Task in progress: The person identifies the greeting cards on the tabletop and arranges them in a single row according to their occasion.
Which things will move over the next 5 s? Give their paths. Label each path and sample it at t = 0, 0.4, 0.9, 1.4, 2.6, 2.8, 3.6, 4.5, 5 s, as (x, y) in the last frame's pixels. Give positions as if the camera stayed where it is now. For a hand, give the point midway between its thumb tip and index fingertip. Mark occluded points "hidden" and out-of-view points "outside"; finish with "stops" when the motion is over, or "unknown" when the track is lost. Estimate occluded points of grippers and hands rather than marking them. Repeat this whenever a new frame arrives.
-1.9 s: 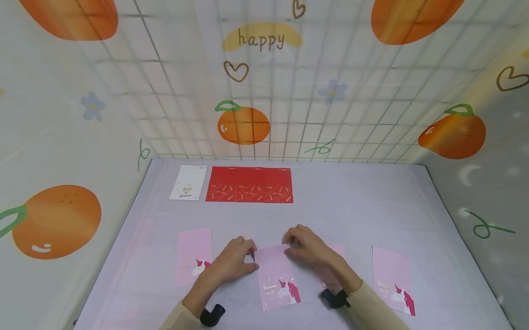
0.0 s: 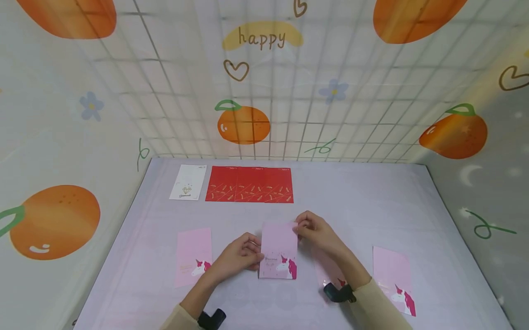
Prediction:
pink unicorn greeting card: (279, 250) (281, 241) (282, 240) (281, 237) (274, 228) (274, 228) (278, 225) (294, 209) (302, 195)
left hand: (261, 250) (260, 252) (263, 254) (262, 252) (257, 245) (257, 245) (261, 240) (276, 220) (285, 207)
right hand: (293, 226) (296, 217) (297, 216) (296, 214) (290, 233) (289, 234) (294, 232) (308, 218) (317, 204)

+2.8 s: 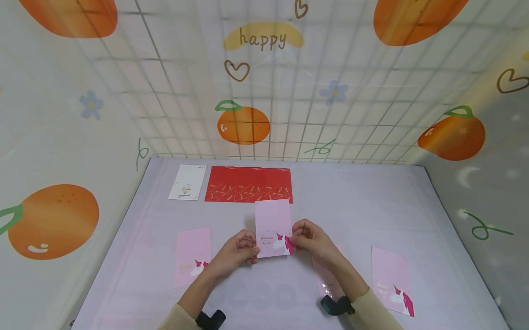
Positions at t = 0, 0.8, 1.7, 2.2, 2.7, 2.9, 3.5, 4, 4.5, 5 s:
pink unicorn greeting card: (274, 228) (278, 225) (293, 209) (301, 196) (308, 186) stops
left hand: (256, 245) (260, 240) (275, 220) (284, 207) (292, 198) (294, 194) stops
right hand: (289, 234) (293, 232) (308, 218) (316, 204) (323, 193) (325, 189) stops

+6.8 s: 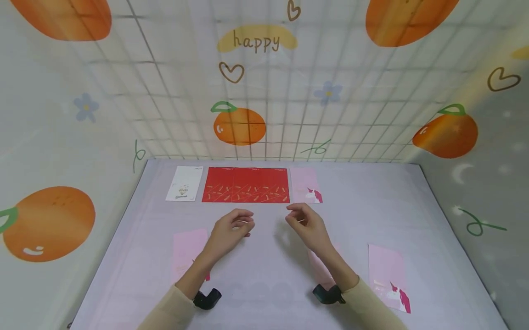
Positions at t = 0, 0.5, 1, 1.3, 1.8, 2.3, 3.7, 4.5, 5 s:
left hand: (251, 219) (232, 223) (211, 226) (200, 226) (178, 229) (175, 235) (178, 241) stops
right hand: (285, 213) (267, 217) (253, 216) (245, 216) (226, 219) (212, 226) (205, 233) stops

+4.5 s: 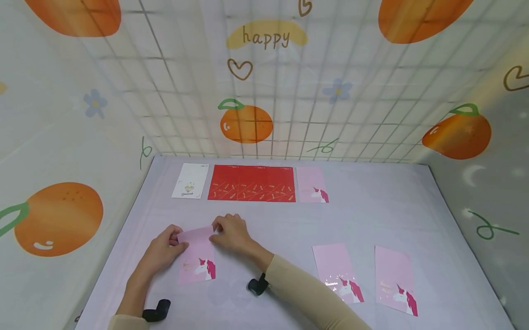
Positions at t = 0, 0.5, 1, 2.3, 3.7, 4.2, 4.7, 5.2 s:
pink unicorn greeting card: (197, 255) (198, 253) (198, 251) (229, 237) (260, 233) (261, 233) (259, 232) (254, 227)
left hand: (185, 240) (185, 238) (188, 236) (221, 232) (240, 242) (242, 244) (242, 243) (237, 240)
right hand: (210, 233) (211, 232) (213, 231) (246, 220) (276, 215) (276, 213) (273, 220) (270, 228)

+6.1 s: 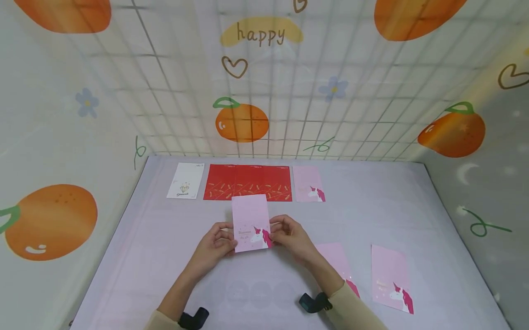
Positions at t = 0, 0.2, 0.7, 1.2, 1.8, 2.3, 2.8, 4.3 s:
pink unicorn greeting card: (251, 223) (252, 223) (259, 220) (274, 217) (293, 214) (312, 206) (325, 195) (336, 181)
left hand: (234, 234) (235, 233) (242, 230) (256, 226) (275, 222) (295, 211) (308, 201) (322, 189)
right hand: (268, 228) (268, 227) (275, 225) (289, 223) (308, 223) (327, 215) (340, 202) (350, 183)

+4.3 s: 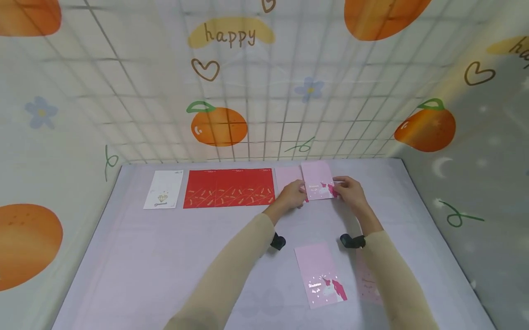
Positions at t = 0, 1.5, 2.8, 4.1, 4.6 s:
left hand: (305, 189) (306, 193) (300, 205) (292, 241) (294, 248)
right hand: (332, 182) (333, 184) (329, 188) (322, 224) (325, 233)

